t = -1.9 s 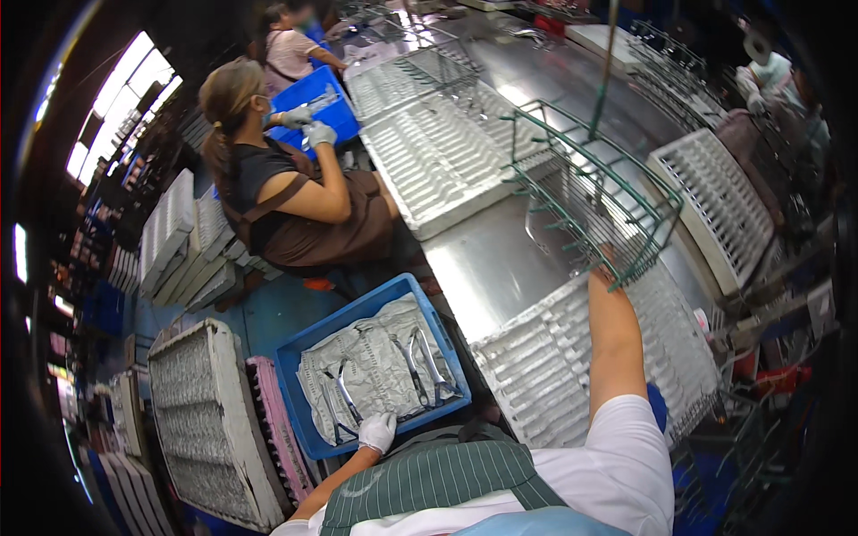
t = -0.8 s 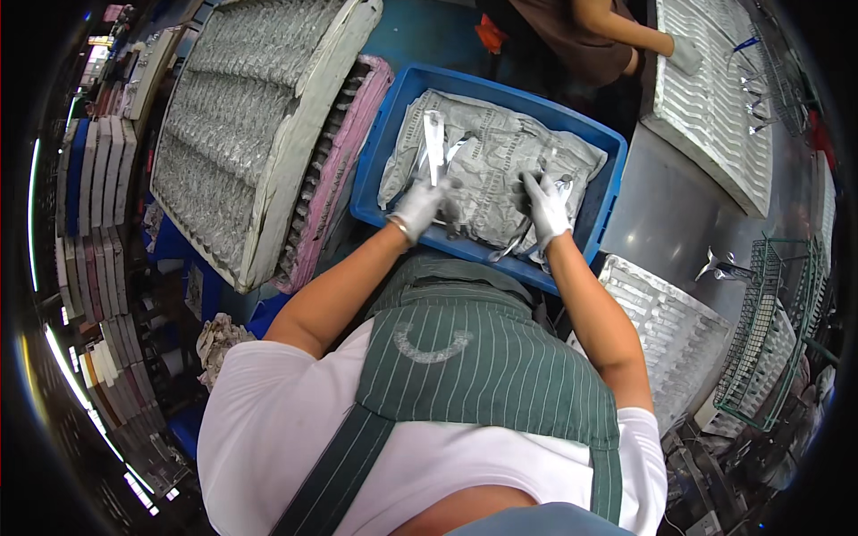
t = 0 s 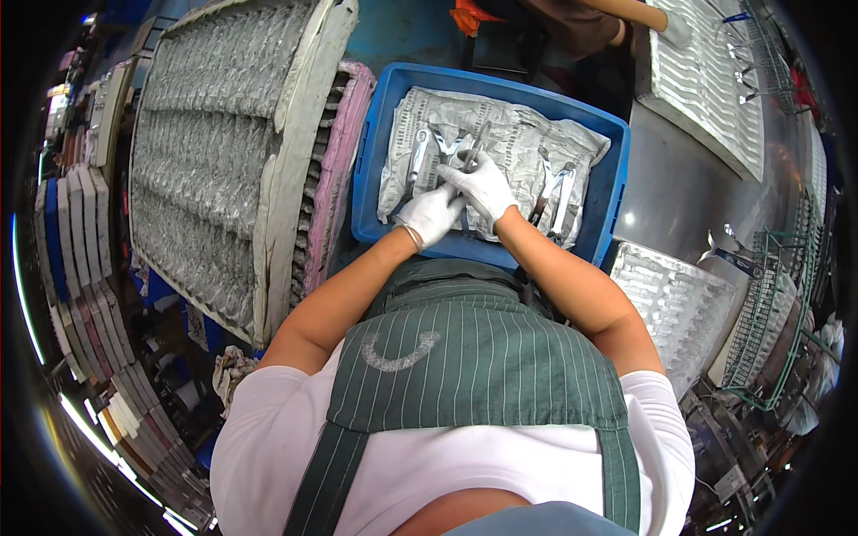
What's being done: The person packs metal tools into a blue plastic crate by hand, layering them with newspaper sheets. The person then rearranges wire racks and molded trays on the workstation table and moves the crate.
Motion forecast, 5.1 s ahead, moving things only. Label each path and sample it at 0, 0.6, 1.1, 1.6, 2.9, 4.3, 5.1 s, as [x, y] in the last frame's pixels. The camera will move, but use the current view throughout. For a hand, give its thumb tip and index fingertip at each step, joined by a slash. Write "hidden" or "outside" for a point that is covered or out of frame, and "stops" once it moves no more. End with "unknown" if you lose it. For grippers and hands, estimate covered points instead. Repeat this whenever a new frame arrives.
chrome Y-shaped metal tool: [446, 172] [477, 171] stops
chrome Y-shaped metal tool: [475, 151] [507, 175] [495, 186] stops
chrome Y-shaped metal tool: hidden hidden [717, 251] [670, 233] [527, 188] stops
chrome Y-shaped metal tool: hidden hidden hidden hidden [704, 252] [492, 127] [484, 138]
left hand: [465, 203]/[455, 191] [449, 215]/[444, 205] [483, 217]/[479, 209] [558, 265]/[567, 242] [507, 219]/[497, 205] [477, 129]/[485, 119] [469, 146]/[475, 140]
right hand: [442, 167]/[459, 155] [497, 213]/[489, 194] [717, 249]/[720, 268] [710, 260]/[696, 249] [681, 235]/[671, 228] [563, 269]/[564, 260] [550, 261]/[554, 248]

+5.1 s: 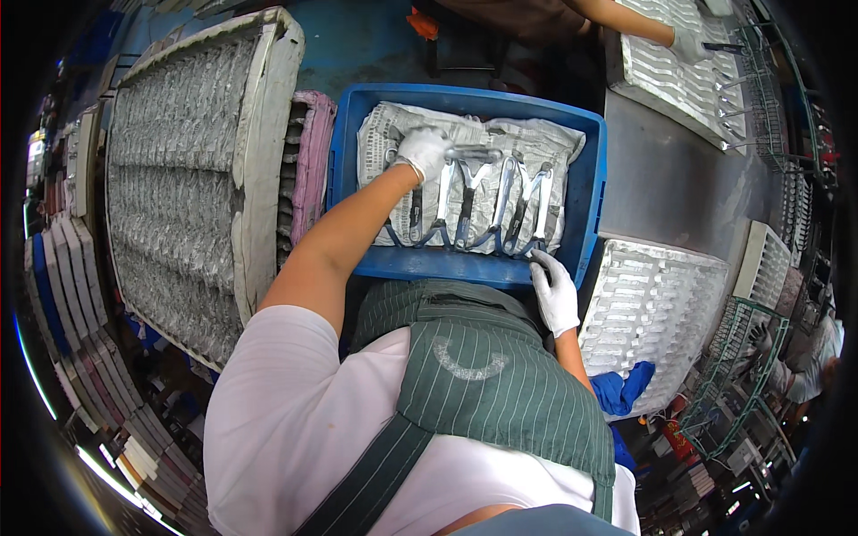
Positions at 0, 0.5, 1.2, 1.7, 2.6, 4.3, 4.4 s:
chrome Y-shaped metal tool: [453, 151] [427, 124] [421, 111] [434, 115] stops
left hand: [440, 158]/[445, 150] [412, 131]/[415, 122] [387, 112]/[395, 104] [424, 139]/[422, 125] [468, 265]/[469, 250] [454, 261]/[461, 245] [455, 260]/[463, 245]
right hand: [534, 268]/[538, 253] [534, 273]/[536, 260] [528, 311]/[532, 300] [588, 333]/[590, 323] [611, 373]/[615, 373] stops

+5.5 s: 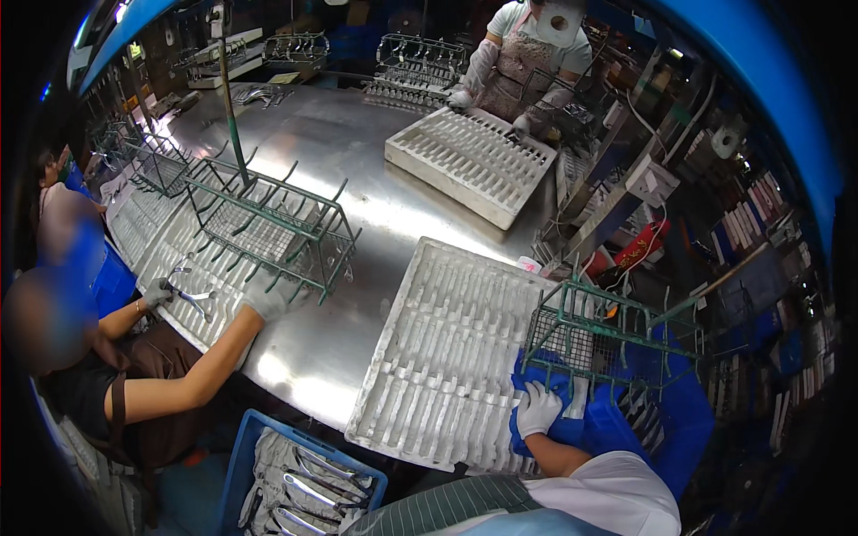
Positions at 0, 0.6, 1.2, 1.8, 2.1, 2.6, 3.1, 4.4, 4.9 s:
white work glove: hidden hidden hidden [429, 499] [364, 504] [378, 496] stops
left hand: [342, 489]/[338, 480] [355, 515]/[346, 505] [389, 506]/[355, 489] [339, 487]/[366, 491] [282, 482]/[309, 493] [356, 465]/[359, 466] [362, 465]/[364, 465] stops
right hand: [526, 397]/[528, 388] [526, 394]/[530, 385] [466, 453]/[469, 430] [402, 510]/[384, 502] outside outside outside unknown

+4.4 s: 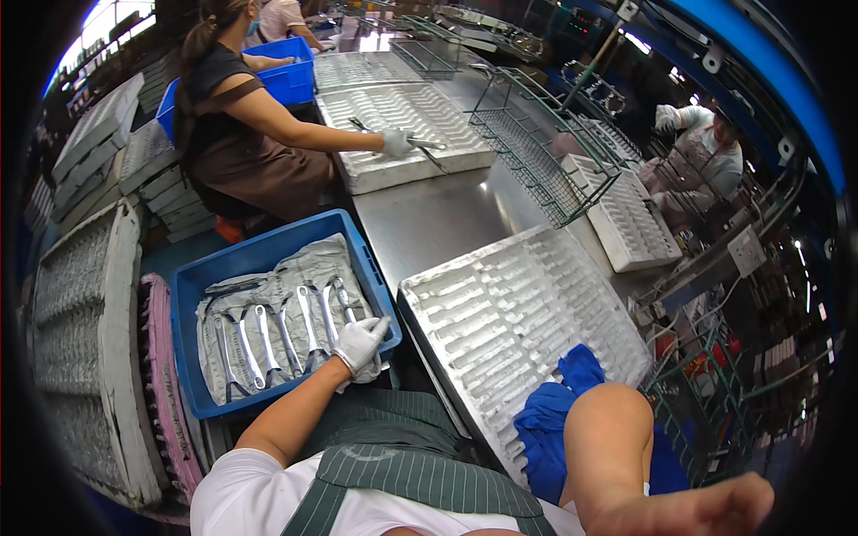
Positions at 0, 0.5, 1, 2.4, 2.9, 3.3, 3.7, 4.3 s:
white work glove: [367, 370] [368, 368] [368, 370] [359, 367] [339, 369] stops
left hand: [388, 320]/[382, 329] [387, 321]/[381, 330] [389, 327]/[384, 328] [374, 329]/[365, 330] [368, 331]/[353, 331] [362, 331]/[350, 334] stops

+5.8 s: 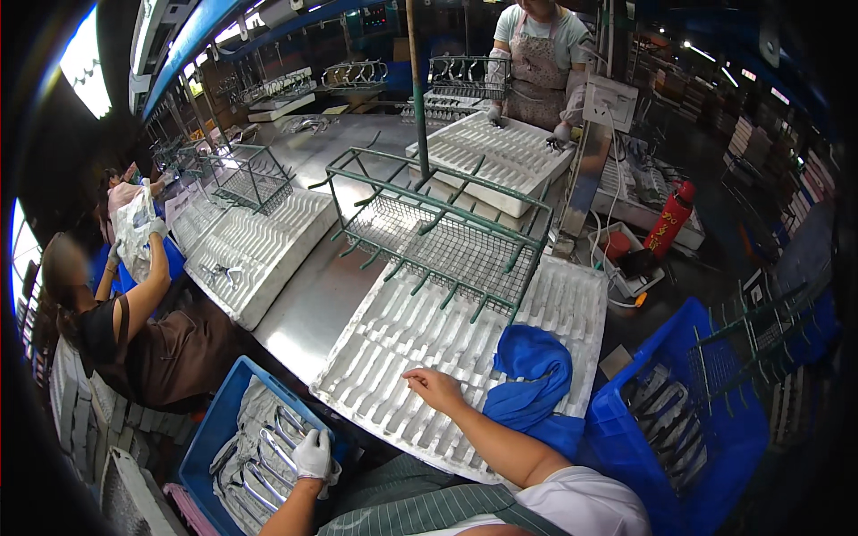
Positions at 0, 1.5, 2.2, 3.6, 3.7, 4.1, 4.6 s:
white work glove: [331, 472] [335, 462] [346, 462] [341, 469] [341, 468] [344, 467] [349, 463]
left hand: [325, 430]/[321, 439] [330, 422]/[326, 428] [341, 427]/[336, 436] [334, 425]/[333, 427] [335, 424]/[333, 427] [336, 424]/[334, 427] [342, 423]/[341, 427]
right hand: [409, 381]/[405, 375] [413, 374]/[410, 371] [424, 375]/[421, 372] [420, 374]/[417, 371] [420, 373]/[418, 370] [422, 374]/[419, 371] [427, 370]/[425, 367]

